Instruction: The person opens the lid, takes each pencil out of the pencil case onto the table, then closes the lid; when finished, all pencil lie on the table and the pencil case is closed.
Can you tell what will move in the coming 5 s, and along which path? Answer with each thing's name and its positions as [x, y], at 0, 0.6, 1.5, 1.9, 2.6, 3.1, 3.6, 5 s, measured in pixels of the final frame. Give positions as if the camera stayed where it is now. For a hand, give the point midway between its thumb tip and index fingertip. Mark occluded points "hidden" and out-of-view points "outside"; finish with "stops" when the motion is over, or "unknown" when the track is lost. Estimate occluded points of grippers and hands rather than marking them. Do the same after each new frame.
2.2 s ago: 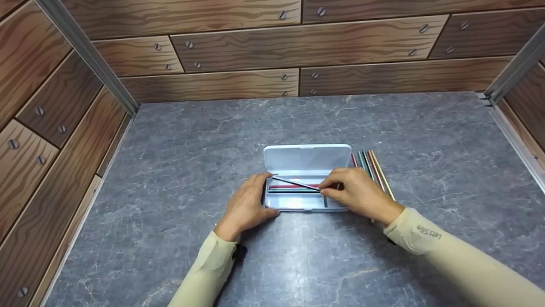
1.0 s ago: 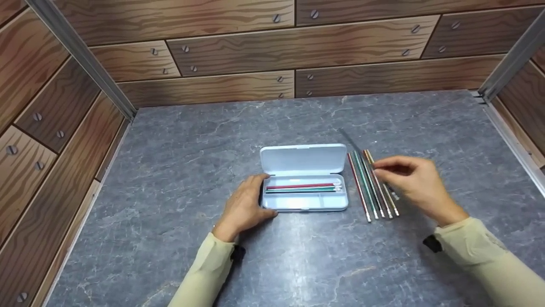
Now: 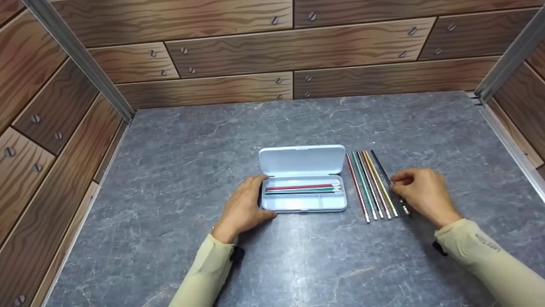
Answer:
teal pencil: [302, 190] [302, 190] [302, 190] [302, 190] [303, 191] [303, 190] [302, 190] [320, 165]
right hand: [395, 186] [392, 188] [343, 175] [320, 186] [317, 191] [319, 192] [320, 193] [342, 178]

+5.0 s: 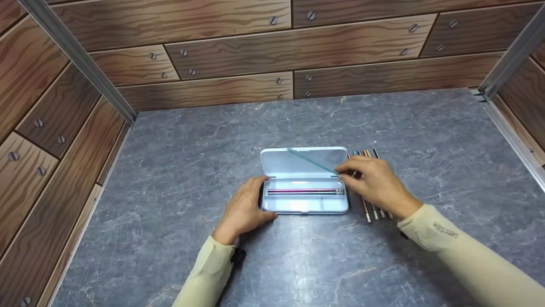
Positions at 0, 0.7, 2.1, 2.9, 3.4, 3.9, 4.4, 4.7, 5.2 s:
teal pencil: [320, 165] [377, 153] [395, 181] stops
right hand: [343, 178] [386, 168] [401, 194] [370, 179] [330, 187] [327, 191] stops

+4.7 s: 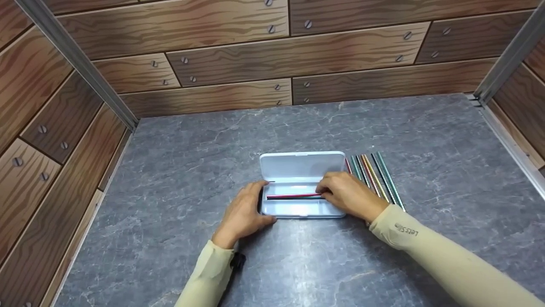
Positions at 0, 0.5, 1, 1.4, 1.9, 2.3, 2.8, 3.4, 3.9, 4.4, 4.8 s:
red pencil: [303, 195] [300, 190] [311, 179] [340, 165] [384, 163] [402, 173] [398, 181] stops
right hand: [326, 198] [322, 196] [334, 190] [358, 180] [396, 180] [411, 188] [406, 196] [388, 181] [342, 187] [328, 197] [328, 197]

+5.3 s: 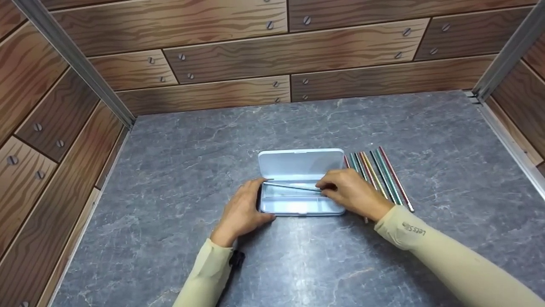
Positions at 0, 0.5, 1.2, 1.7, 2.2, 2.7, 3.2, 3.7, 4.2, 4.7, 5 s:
teal pencil: [300, 188] [313, 174] [379, 152] [403, 164] [401, 174] stops
right hand: [326, 193] [341, 185] [394, 169] [412, 181] [412, 188] [411, 192] [396, 180] [353, 178] [329, 193] stops

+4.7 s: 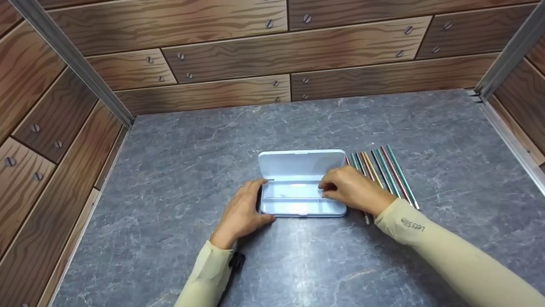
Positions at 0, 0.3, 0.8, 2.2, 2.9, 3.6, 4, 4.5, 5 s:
black pencil: hidden [302, 195] [303, 192] [371, 154] [413, 171] [410, 178] stops
right hand: [327, 195] [326, 194] [326, 195] [387, 172] [425, 185] [419, 191] [410, 174] [367, 154] [348, 152]

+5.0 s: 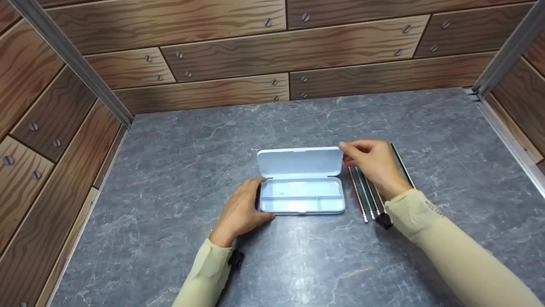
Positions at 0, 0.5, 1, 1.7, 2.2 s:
light blue pencil case: [301, 180] [301, 185] [301, 194] stops
right hand: [346, 151] [345, 160] [345, 188] [343, 196] [343, 199]

